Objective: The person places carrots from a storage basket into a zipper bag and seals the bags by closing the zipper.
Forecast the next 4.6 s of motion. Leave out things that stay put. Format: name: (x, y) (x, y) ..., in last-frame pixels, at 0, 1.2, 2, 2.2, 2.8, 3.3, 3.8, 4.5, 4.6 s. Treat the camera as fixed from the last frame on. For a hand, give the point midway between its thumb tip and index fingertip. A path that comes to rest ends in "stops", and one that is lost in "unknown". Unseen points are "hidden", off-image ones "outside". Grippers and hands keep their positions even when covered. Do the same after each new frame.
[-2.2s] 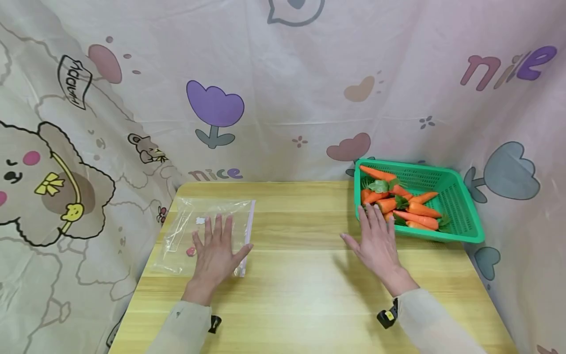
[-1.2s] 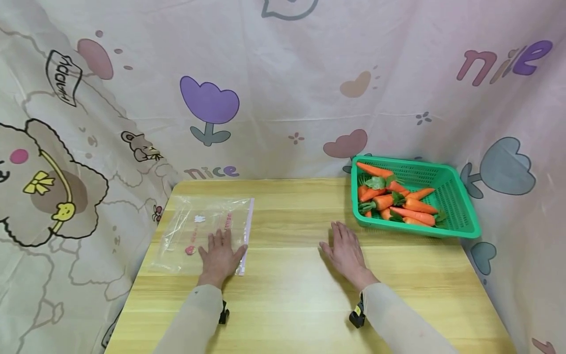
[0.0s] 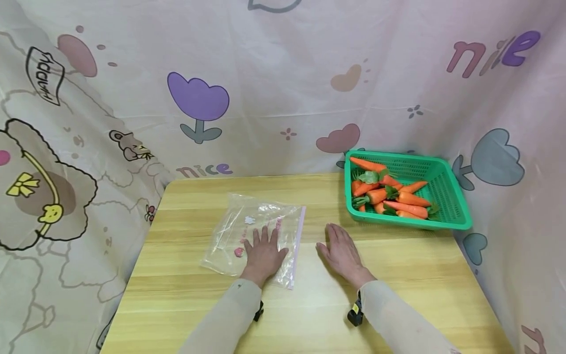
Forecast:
clear zipper bag: (255, 239) (259, 235) (262, 224) (264, 226) (270, 234) (275, 236) (279, 239) stops
left hand: (276, 241) (293, 232) (285, 217) (280, 218) (269, 219) (246, 213) (271, 223) (253, 225) (248, 228)
right hand: (319, 236) (317, 243) (300, 220) (297, 218) (298, 224) (314, 227) (315, 230) (324, 228) (324, 226)

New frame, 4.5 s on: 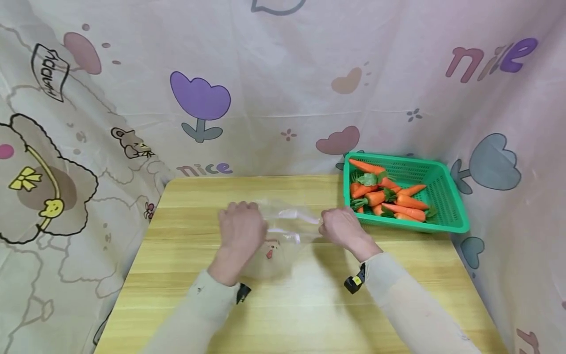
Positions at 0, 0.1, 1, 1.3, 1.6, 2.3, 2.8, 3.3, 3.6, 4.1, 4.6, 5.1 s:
clear zipper bag: (279, 239) (279, 239) (280, 245) (279, 245) (277, 243) (272, 239) (268, 237) (266, 236) (265, 234) stops
left hand: (252, 224) (247, 226) (255, 231) (261, 233) (267, 233) (264, 226) (262, 226) (261, 226) (261, 226) (260, 225) stops
right hand: (322, 229) (322, 227) (318, 225) (314, 226) (305, 226) (305, 223) (338, 206) (383, 193) (379, 197) (378, 196) (381, 201) (387, 199)

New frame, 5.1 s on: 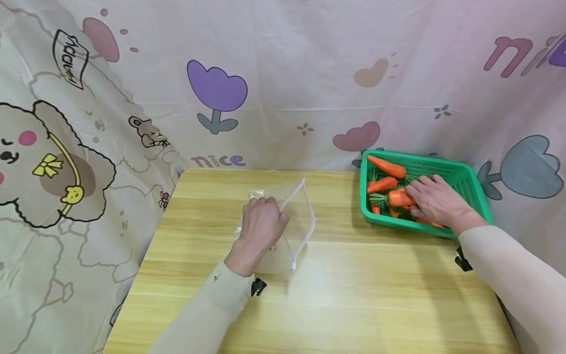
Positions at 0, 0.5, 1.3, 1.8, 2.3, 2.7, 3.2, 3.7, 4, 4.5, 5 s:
clear zipper bag: (275, 229) (274, 228) (272, 228) (274, 228) (278, 230) (284, 233) (289, 235) stops
orange carrot with green top: (403, 198) (400, 194) (384, 188) (352, 201) (329, 205) (315, 201) (314, 206) (313, 205) (314, 206) (311, 218) (309, 238)
left hand: (270, 219) (270, 218) (269, 217) (270, 215) (280, 220) (294, 224) (296, 221) (297, 221) (295, 220) (293, 219) (291, 217)
right hand: (407, 201) (405, 199) (392, 192) (361, 204) (334, 208) (318, 206) (316, 211) (316, 209) (318, 212) (314, 221) (329, 215)

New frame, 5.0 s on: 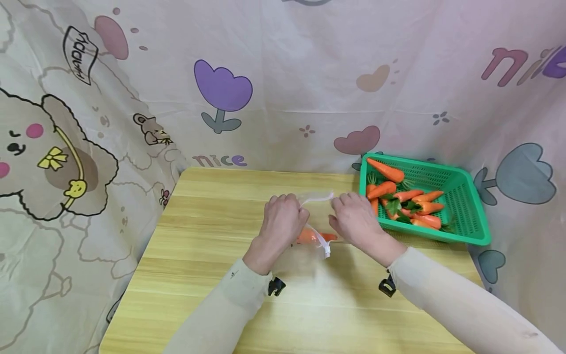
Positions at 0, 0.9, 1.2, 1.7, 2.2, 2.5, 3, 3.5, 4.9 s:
clear zipper bag: (294, 236) (279, 233) (276, 240) (276, 240) (274, 237) (274, 234) (275, 230) (272, 229) (272, 235)
orange carrot with green top: (311, 236) (308, 235) (305, 245) (295, 238) stops
orange carrot with green top: (386, 171) (386, 171) (386, 171) (386, 171) (386, 171) (386, 171) (386, 171) (384, 169) (375, 184)
left hand: (293, 216) (293, 228) (288, 227) (284, 227) (282, 224) (281, 219) stops
right hand: (329, 216) (320, 224) (317, 227) (329, 214) (392, 177) (407, 172) (401, 177) (398, 178) (390, 191)

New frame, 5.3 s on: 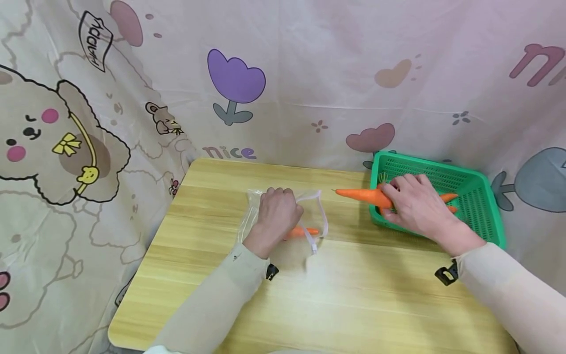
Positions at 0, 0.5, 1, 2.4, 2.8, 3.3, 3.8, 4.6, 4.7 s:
orange carrot with green top: (300, 232) (300, 232) (300, 232) (310, 240) stops
orange carrot with green top: (366, 197) (346, 215) (319, 217) (305, 224) (304, 220) (306, 225) stops
left hand: (286, 210) (286, 209) (290, 208) (295, 218) (288, 213) (290, 214) (291, 216) stops
right hand: (384, 201) (361, 219) (327, 223) (320, 217) (323, 220) (329, 222) (330, 220) (407, 182) (410, 183)

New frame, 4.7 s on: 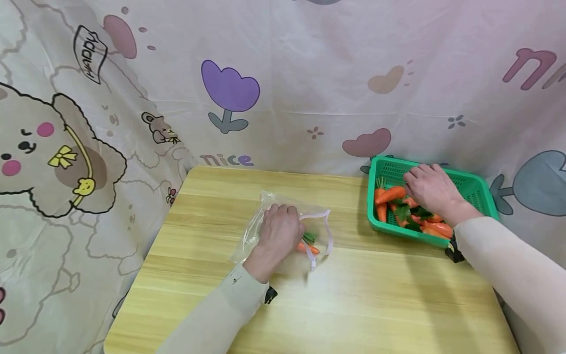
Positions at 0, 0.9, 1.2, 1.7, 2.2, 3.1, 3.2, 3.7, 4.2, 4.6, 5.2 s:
orange carrot with green top: (391, 194) (391, 194) (387, 195) (388, 195) (406, 201) (394, 200) (379, 207) (326, 239) (311, 227) (307, 228) (295, 217)
left hand: (288, 226) (289, 227) (291, 227) (290, 226) (287, 228) (287, 225) (287, 225) (291, 223) (300, 226) (295, 225) (294, 230)
right hand: (407, 187) (402, 189) (399, 190) (397, 193) (420, 206) (411, 207) (399, 214) (334, 240) (310, 231) (319, 237) (319, 247)

